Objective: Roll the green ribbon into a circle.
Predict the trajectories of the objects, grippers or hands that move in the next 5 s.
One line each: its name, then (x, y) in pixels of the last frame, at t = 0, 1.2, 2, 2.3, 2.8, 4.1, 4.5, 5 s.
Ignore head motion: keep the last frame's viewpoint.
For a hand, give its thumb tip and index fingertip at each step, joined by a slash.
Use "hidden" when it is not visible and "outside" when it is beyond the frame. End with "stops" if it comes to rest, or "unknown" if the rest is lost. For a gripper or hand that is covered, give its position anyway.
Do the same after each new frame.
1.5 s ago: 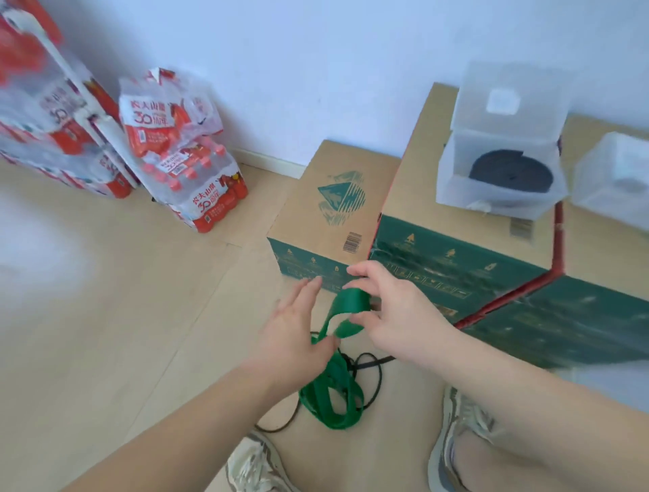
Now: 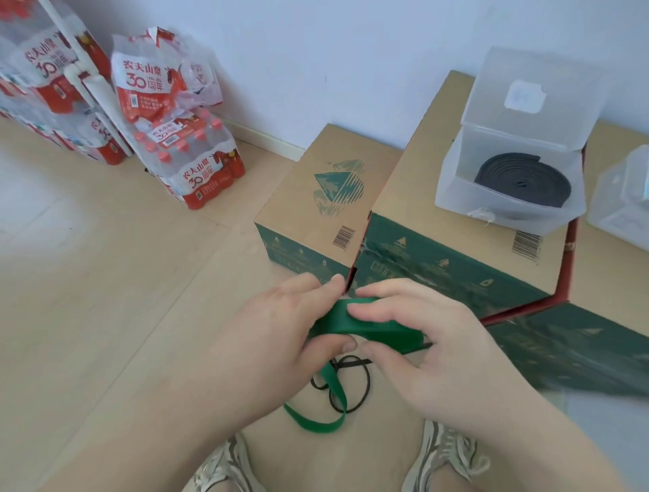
green ribbon: (345, 325) (375, 284) (369, 294) (372, 282) (359, 318) (356, 292) (363, 270) (373, 313)
left hand: (359, 339)/(355, 278) (360, 297)/(364, 279) (373, 313)/(370, 265) (358, 334)/(362, 275) (373, 320)/(368, 300) (381, 362)/(367, 244) (361, 278)/(335, 258) (377, 314)/(363, 291)
right hand: (366, 349)/(349, 315) (377, 339)/(393, 280) (379, 315)/(381, 286) (415, 280)/(420, 260) (364, 338)/(382, 291) (379, 297)/(386, 278) (381, 319)/(395, 288) (369, 328)/(375, 297)

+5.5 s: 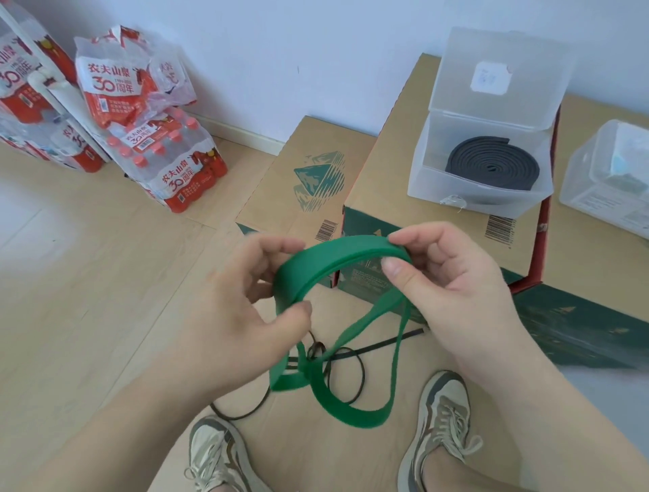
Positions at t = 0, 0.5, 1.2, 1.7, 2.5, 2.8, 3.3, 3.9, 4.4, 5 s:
green ribbon: (335, 262) (328, 310) (338, 269) (330, 305) (341, 331) (328, 284) (319, 308) (343, 277) (325, 322) (356, 288)
left hand: (308, 304)/(307, 248) (323, 306)/(327, 284) (301, 298)/(294, 255) (337, 311)/(326, 252) (338, 298)/(337, 283) (342, 329)/(333, 263) (334, 307)/(329, 296) (317, 289)/(314, 277) (327, 305)/(329, 274) (317, 304)/(325, 250)
right hand: (386, 269)/(391, 247) (339, 321)/(352, 291) (380, 283)/(384, 266) (340, 302)/(342, 280) (338, 310)/(349, 279) (364, 277)/(363, 256) (337, 322)/(339, 289) (383, 286)/(388, 271) (339, 295)/(329, 276) (399, 243)/(392, 235)

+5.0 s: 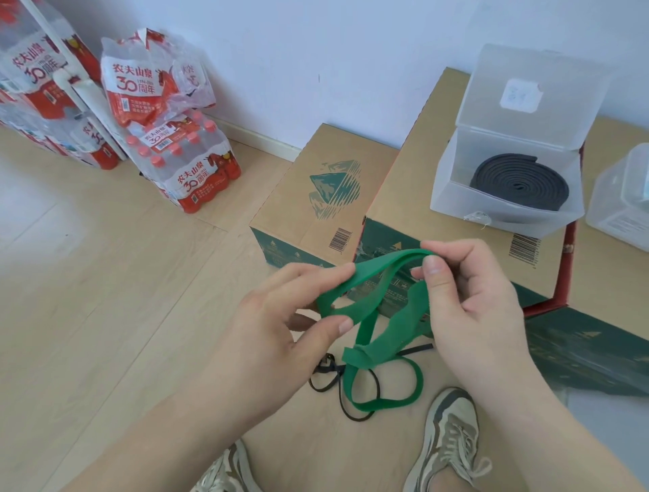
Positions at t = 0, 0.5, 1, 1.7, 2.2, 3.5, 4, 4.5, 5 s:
green ribbon: (383, 304) (386, 305) (350, 354) (357, 347) (343, 339) (341, 330) (337, 348) (336, 351) (334, 338)
left hand: (342, 319)/(353, 264) (320, 287)/(335, 274) (330, 298)/(348, 288) (343, 318)/(358, 288) (302, 290)/(335, 267) (326, 299)/(333, 263) (311, 287)/(320, 264) (312, 280)/(315, 277) (322, 290)/(320, 291)
right hand: (428, 260)/(423, 252) (431, 265)/(415, 262) (347, 333)/(354, 295) (354, 318)/(370, 311) (352, 332)/(354, 281) (354, 296)/(357, 293) (341, 301)/(348, 311) stops

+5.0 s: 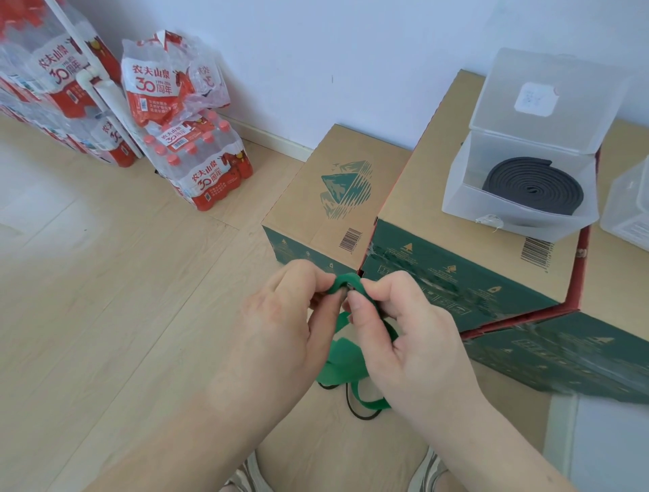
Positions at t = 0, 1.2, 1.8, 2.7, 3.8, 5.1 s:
green ribbon: (347, 335) (348, 343) (349, 327) (342, 302) (337, 285) (342, 284)
left hand: (336, 288)/(333, 289) (326, 293)/(345, 271) (338, 301)/(332, 290) (329, 294)/(312, 298) (326, 293)/(316, 280) (318, 290)/(331, 250)
right hand: (355, 300)/(362, 309) (352, 302)/(351, 307) (345, 304)/(355, 303) (337, 299)/(335, 279) (342, 300)/(347, 280) (345, 302)/(344, 272)

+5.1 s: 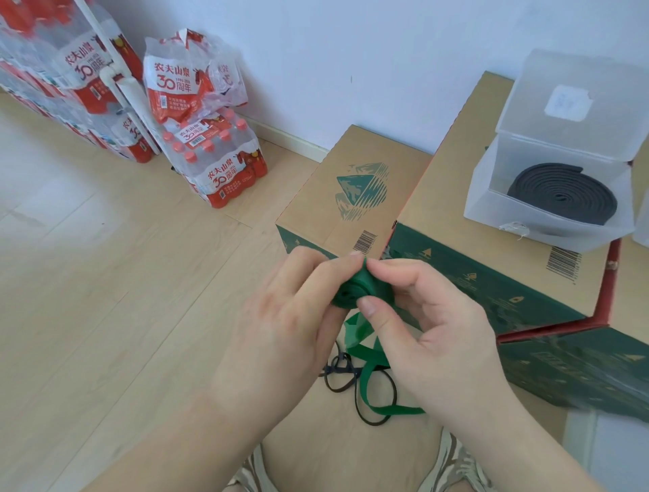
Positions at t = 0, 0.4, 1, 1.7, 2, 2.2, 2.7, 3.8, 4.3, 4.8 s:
green ribbon: (363, 289) (378, 290) (373, 285) (364, 283) (364, 298) (368, 295) (372, 294) (379, 297) (379, 283) (376, 276)
left hand: (338, 294)/(353, 254) (366, 316)/(369, 272) (368, 320)/(347, 271) (367, 320)/(350, 262) (366, 318)/(362, 258) (363, 319)/(362, 263) (361, 308)/(362, 265) (370, 311)/(389, 265) (373, 305)/(361, 270) (373, 297)/(367, 248)
right hand: (365, 307)/(366, 277) (375, 307)/(373, 282) (377, 316)/(391, 269) (379, 308)/(374, 279) (390, 310)/(365, 290) (375, 317)/(381, 289) (393, 309)/(372, 297) (398, 308)/(383, 277) (408, 302)/(386, 275) (399, 297)/(391, 262)

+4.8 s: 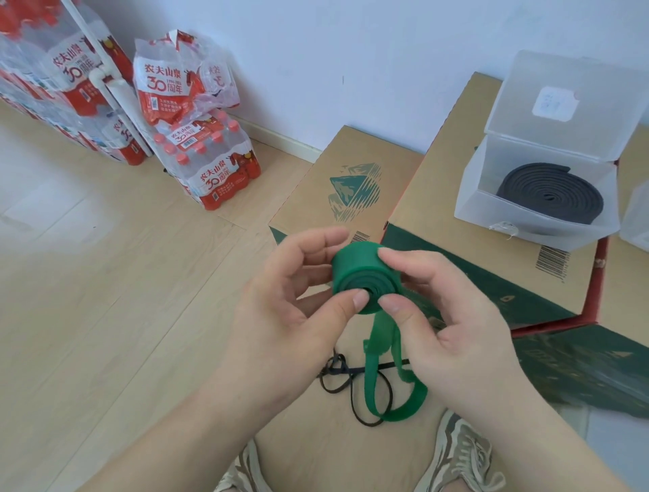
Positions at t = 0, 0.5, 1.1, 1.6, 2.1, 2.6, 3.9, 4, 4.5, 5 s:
green ribbon: (365, 278) (372, 288) (370, 291) (364, 302) (364, 292) (364, 281) (373, 316) (370, 317) (366, 290) (365, 294)
left hand: (362, 299)/(355, 250) (361, 315)/(359, 257) (359, 304)/(362, 252) (352, 319)/(361, 261) (347, 309)/(342, 247) (347, 296)/(341, 245) (357, 329)/(363, 286) (349, 326)/(370, 286) (337, 303)/(348, 277) (340, 302)/(355, 260)
right hand: (388, 298)/(380, 264) (388, 309)/(388, 268) (383, 311)/(401, 269) (400, 317)/(357, 296) (395, 307)/(365, 284) (386, 302)/(383, 265) (389, 331)/(378, 306) (383, 339)/(373, 310) (398, 304)/(378, 279) (388, 306)/(380, 279)

